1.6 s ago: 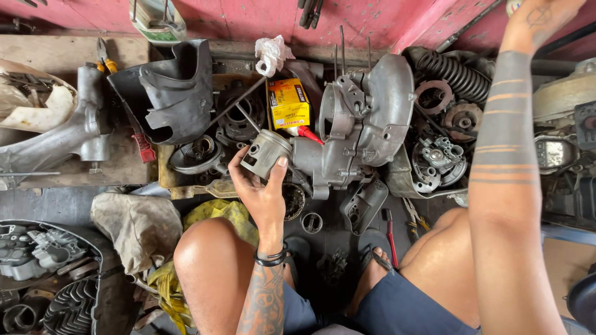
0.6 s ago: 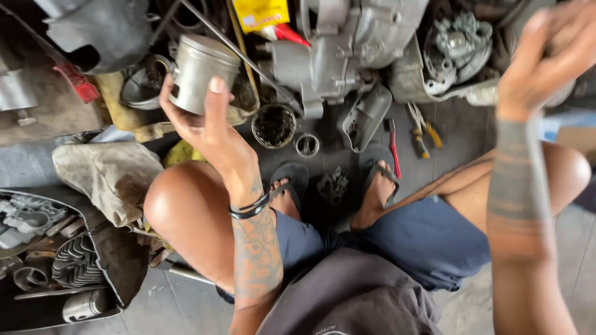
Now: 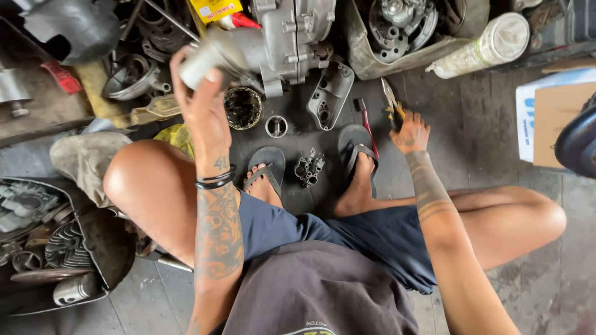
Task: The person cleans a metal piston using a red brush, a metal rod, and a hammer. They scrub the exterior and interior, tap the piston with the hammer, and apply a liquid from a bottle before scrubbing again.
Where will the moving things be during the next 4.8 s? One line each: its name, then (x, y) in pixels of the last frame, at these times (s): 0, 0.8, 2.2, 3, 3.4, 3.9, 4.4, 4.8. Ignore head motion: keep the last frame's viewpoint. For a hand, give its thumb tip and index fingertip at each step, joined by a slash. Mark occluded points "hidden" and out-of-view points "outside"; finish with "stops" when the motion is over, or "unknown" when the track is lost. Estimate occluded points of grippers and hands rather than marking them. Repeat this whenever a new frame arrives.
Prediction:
silver metal piston: (212, 60) (292, 102) (304, 106) (310, 109) (311, 102) (316, 110) (325, 117) (316, 115)
yellow-handled long-nose pliers: (394, 105) (371, 127) (337, 124) (398, 113) (410, 109) (358, 124) (370, 143) (377, 130)
left hand: (215, 80)/(191, 49) (309, 120)/(282, 73) (318, 127)/(307, 82) (320, 130)/(307, 84) (317, 131)/(313, 85) (323, 131)/(318, 88) stops
right hand: (393, 133)/(407, 114) (359, 176)/(393, 122) (336, 171)/(348, 118) (365, 165)/(408, 115) (361, 162)/(402, 116) (353, 173)/(387, 125) (347, 178)/(388, 134) (355, 177)/(396, 127)

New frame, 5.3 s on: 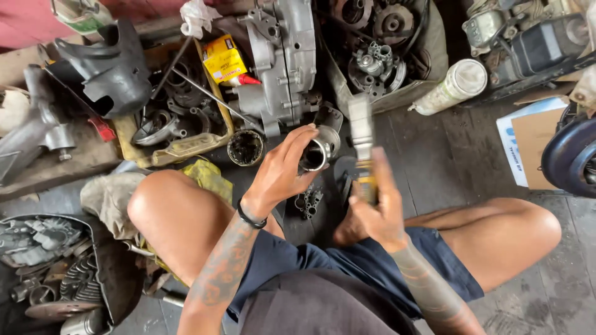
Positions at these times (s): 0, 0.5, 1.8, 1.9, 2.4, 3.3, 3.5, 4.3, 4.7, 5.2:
silver metal piston: (319, 150) (318, 145) (305, 138) (295, 128) (283, 126) (284, 127) (273, 121) (262, 111) (268, 117) (293, 130)
yellow-handled long-nose pliers: (364, 154) (348, 157) (425, 143) (421, 142) (402, 136) (383, 124) (360, 128) (355, 157) (326, 181) (328, 181)
left hand: (327, 162)/(319, 129) (327, 158)/(321, 125) (283, 136)/(295, 109) (263, 120)/(298, 120) (257, 122)/(291, 122) (261, 126)/(292, 125) (259, 121)/(270, 117) (232, 109)/(267, 101) (247, 117)/(258, 111) (295, 143)/(283, 114)
right hand: (354, 196)/(384, 150) (345, 201)/(370, 152) (409, 163)/(429, 141) (405, 163)/(426, 140) (387, 165)/(404, 138) (369, 157)/(382, 135) (353, 165)/(363, 137) (359, 194)/(361, 177) (338, 201)/(341, 196) (346, 192)/(343, 198)

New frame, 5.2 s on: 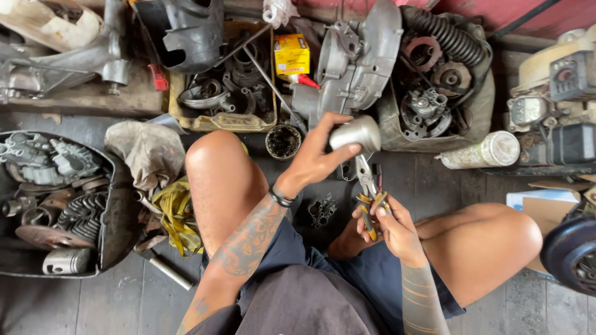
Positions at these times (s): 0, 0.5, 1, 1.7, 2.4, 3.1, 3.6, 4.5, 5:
silver metal piston: (356, 137) (337, 143) (315, 147) (316, 147) (342, 170) (347, 171) (340, 173) stops
yellow-handled long-nose pliers: (369, 192) (362, 193) (404, 191) (397, 180) stops
left hand: (356, 148)/(350, 120) (342, 146)/(327, 131) (320, 140)/(305, 147) (318, 135)/(309, 143) (348, 179)/(335, 162) (354, 176)/(341, 157) (341, 166)/(331, 166) (347, 178)/(341, 165) (348, 179)/(343, 160)
right hand: (381, 208)/(374, 212) (369, 215)/(371, 215) (404, 204)/(412, 201) (397, 203)/(403, 192) (369, 169)/(364, 160) (358, 170)/(355, 160) (341, 187)/(349, 162) (354, 174)/(344, 171) (352, 178)/(346, 168)

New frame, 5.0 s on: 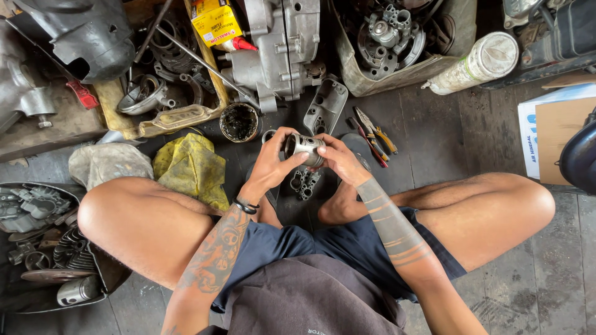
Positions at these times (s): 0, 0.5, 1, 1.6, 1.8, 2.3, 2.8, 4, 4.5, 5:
silver metal piston: (304, 150) (300, 148) (300, 148) (301, 149) (302, 151) (294, 142) (248, 112) (256, 89) (261, 84) (257, 82)
round mirror on a metal bracket: hidden hidden hidden hidden hidden hidden outside (374, 1) outside outside
left hand: (307, 156)/(299, 135) (298, 141)/(292, 145) (296, 141)/(291, 144) (298, 142)/(294, 145) (299, 143)/(297, 144) (296, 136)/(288, 134) (231, 109)/(248, 106) (238, 86)/(258, 85) (241, 82)/(259, 81) (239, 78)/(258, 77)
right hand: (316, 150)/(309, 140) (299, 168)/(307, 133) (296, 169)/(306, 132) (299, 169)/(309, 136) (300, 170)/(310, 136) (306, 155)/(315, 121) outside outside outside outside

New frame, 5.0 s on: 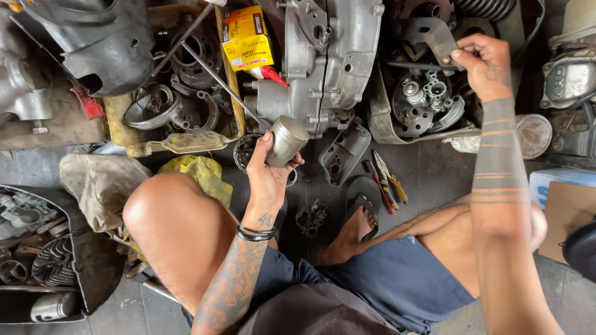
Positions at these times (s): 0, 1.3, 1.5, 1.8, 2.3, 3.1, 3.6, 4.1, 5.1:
silver metal piston: (284, 141) (288, 149) (286, 156) (285, 157) (287, 157) (285, 159) (288, 156) (283, 157) (284, 160)
round mirror on a metal bracket: (434, 42) (430, 48) (434, 43) (442, 70) (506, 57) (492, 61) (517, 53) (554, 42) (550, 80)
left hand: (266, 137)/(285, 135) (269, 144)/(289, 140) (267, 150)/(286, 146) (267, 153)/(278, 150) (270, 152)/(280, 150) (268, 150)/(285, 153) (270, 151)/(288, 146) (266, 152)/(284, 146) (268, 154)/(287, 151)
right hand: (455, 54)/(454, 46) (439, 60)/(441, 58) (441, 52)/(441, 66) (448, 82)/(443, 78) (517, 59)/(504, 56) outside outside outside outside

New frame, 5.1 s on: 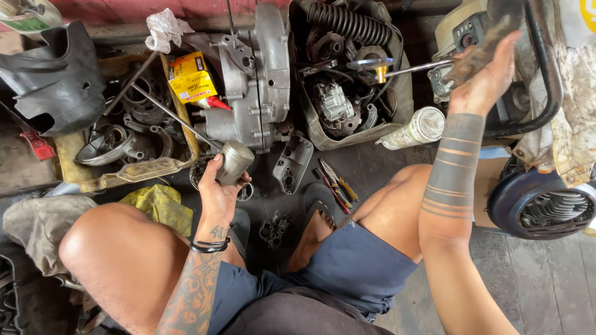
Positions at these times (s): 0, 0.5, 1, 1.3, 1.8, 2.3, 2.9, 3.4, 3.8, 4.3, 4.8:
round mirror on a metal bracket: (428, 65) (418, 59) (415, 53) (409, 61) (378, 61) (356, 84) (358, 77) (372, 52) (360, 64) (379, 57) (375, 56)
right hand: (514, 39)/(500, 29) (486, 55)/(486, 44) (445, 79)/(464, 54) (437, 87)/(458, 63) (402, 91)/(410, 89) (383, 116)/(380, 112) (373, 117)/(379, 103) (405, 90)/(395, 89) (425, 81)/(397, 89) (432, 85)/(410, 85) (426, 80)/(406, 78)

